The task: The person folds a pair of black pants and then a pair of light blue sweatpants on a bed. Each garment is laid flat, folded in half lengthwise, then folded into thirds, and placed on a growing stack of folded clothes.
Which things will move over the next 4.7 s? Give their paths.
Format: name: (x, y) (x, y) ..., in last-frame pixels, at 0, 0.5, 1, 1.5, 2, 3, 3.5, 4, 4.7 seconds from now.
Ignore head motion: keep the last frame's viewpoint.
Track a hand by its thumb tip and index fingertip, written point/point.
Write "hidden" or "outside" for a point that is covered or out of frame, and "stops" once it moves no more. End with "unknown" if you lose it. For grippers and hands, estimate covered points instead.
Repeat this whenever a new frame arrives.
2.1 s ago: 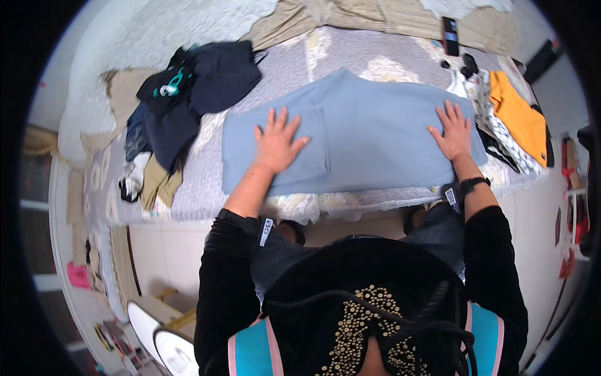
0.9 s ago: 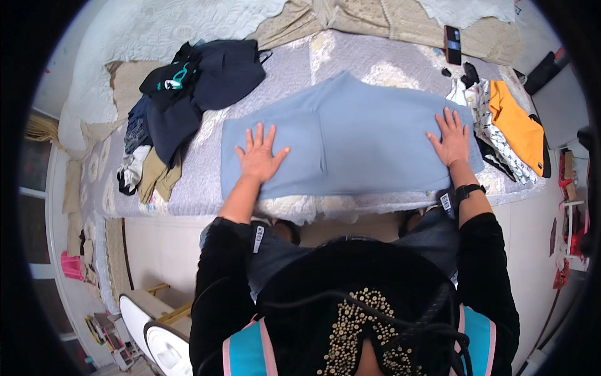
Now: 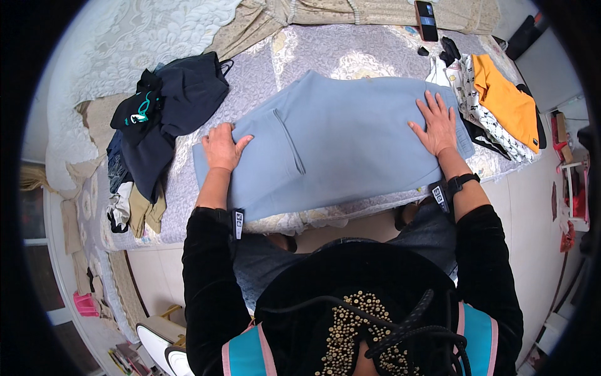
light blue sweatpants: (334, 141) (333, 143) (338, 140) (343, 141) (298, 151) (297, 151) (296, 152) (298, 150) (293, 145)
left hand: (252, 137)/(231, 126) (306, 163)/(292, 124) (296, 154)/(279, 123) unknown
right hand: (412, 124)/(420, 101) (412, 123)/(420, 101) (420, 126)/(428, 107) (455, 133)/(449, 133) (358, 151)/(367, 125) (340, 142)/(342, 110) (331, 126)/(333, 98) (355, 161)/(351, 130) (343, 202)/(325, 162)

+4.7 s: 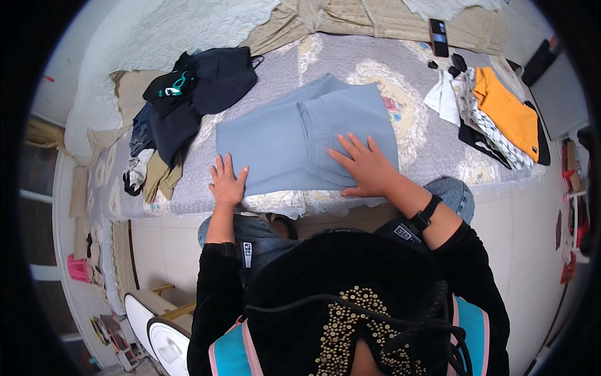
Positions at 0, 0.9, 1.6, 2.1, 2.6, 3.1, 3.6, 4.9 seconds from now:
left hand: (249, 169)/(229, 154) (231, 190)/(240, 163) (231, 189)/(232, 175) (224, 191)/(224, 182) (246, 135)/(242, 120) (221, 134)/(225, 122) (317, 119)/(302, 111) (302, 128)/(297, 107)

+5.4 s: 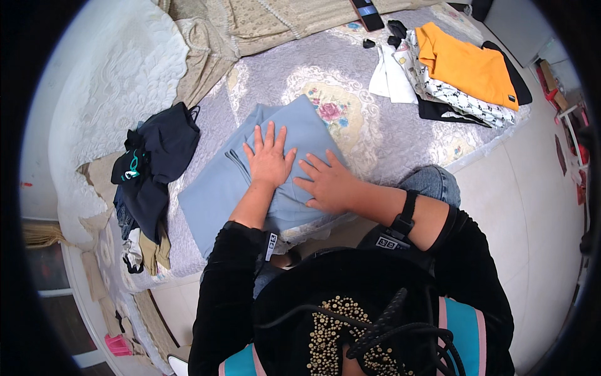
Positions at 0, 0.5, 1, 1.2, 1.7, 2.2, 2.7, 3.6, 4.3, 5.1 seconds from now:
light blue sweatpants: (263, 174) (263, 177) (262, 181) (262, 181) (262, 180) (263, 180) (289, 157) stops
left hand: (293, 152)/(283, 129) (294, 169)/(279, 143) (255, 200)/(240, 181) (209, 222)/(193, 218) (206, 225)/(192, 225) (205, 230)/(201, 232) (228, 230)/(221, 218) (235, 212)/(218, 206) (231, 236)/(233, 208) (233, 239)/(235, 208)
right hand: (310, 204)/(298, 180) (307, 178)/(301, 145) (317, 181)/(309, 154) (317, 167)/(315, 134) (319, 154)/(326, 120) (313, 150)/(318, 137) (347, 113)/(348, 78) (324, 185)/(298, 165) (331, 174)/(305, 166) (320, 176)/(306, 179)

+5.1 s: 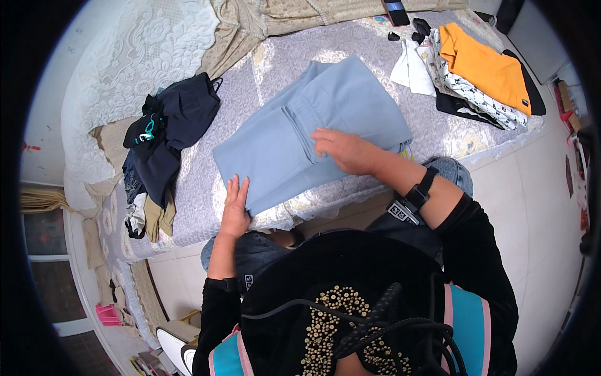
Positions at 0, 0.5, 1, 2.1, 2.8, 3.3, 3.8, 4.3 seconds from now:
left hand: (241, 210)/(247, 179) (274, 162)/(265, 135) (334, 124)/(326, 102) (256, 180)/(242, 163) (236, 189)/(234, 186) (238, 190)/(233, 181) (233, 179)/(230, 172) (197, 203)/(185, 199)
right hand: (336, 152)/(323, 153) (318, 147)/(313, 113) (333, 157)/(339, 127) (328, 164)/(323, 129) (321, 175)/(310, 146) (329, 167)/(311, 148) (325, 156)/(311, 142) (400, 87)/(405, 69)

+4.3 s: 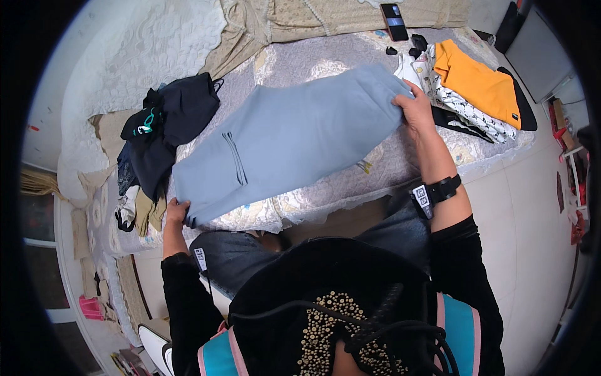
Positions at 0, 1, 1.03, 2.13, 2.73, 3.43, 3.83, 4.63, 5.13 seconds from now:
light blue sweatpants: (293, 139) (296, 138) (297, 136) (313, 128) (311, 132) (317, 139) stops
left hand: (187, 201)/(177, 196) (213, 169)/(211, 167) (207, 165)/(206, 163) (270, 168)/(259, 145) (288, 154)/(283, 125) (245, 121)/(235, 121) (237, 124)/(229, 126) (214, 127)/(213, 129) (234, 116)/(233, 111)
right hand: (394, 98)/(399, 82) (355, 150)/(350, 129) (353, 150)/(350, 128) (372, 115)/(371, 92) (339, 143)/(339, 116) (339, 145)/(340, 117) unknown

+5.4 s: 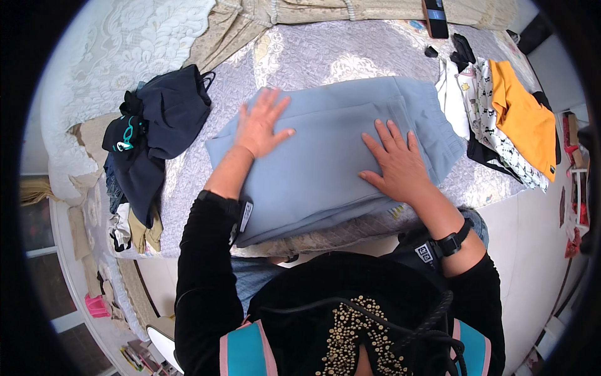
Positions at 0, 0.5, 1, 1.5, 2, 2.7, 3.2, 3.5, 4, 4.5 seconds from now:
light blue sweatpants: (333, 154) (326, 151) (324, 148) (336, 145) (378, 134) (368, 132) (371, 129) (374, 126) (377, 134) (378, 139)
left hand: (285, 125)/(285, 100) (221, 152)/(207, 136) (235, 190)/(232, 181) (237, 161)/(247, 125) (383, 186)/(380, 138) (344, 205)/(347, 171) (350, 203)/(367, 185) (360, 203)/(377, 185) (361, 177)/(359, 140) (368, 159)/(357, 135)

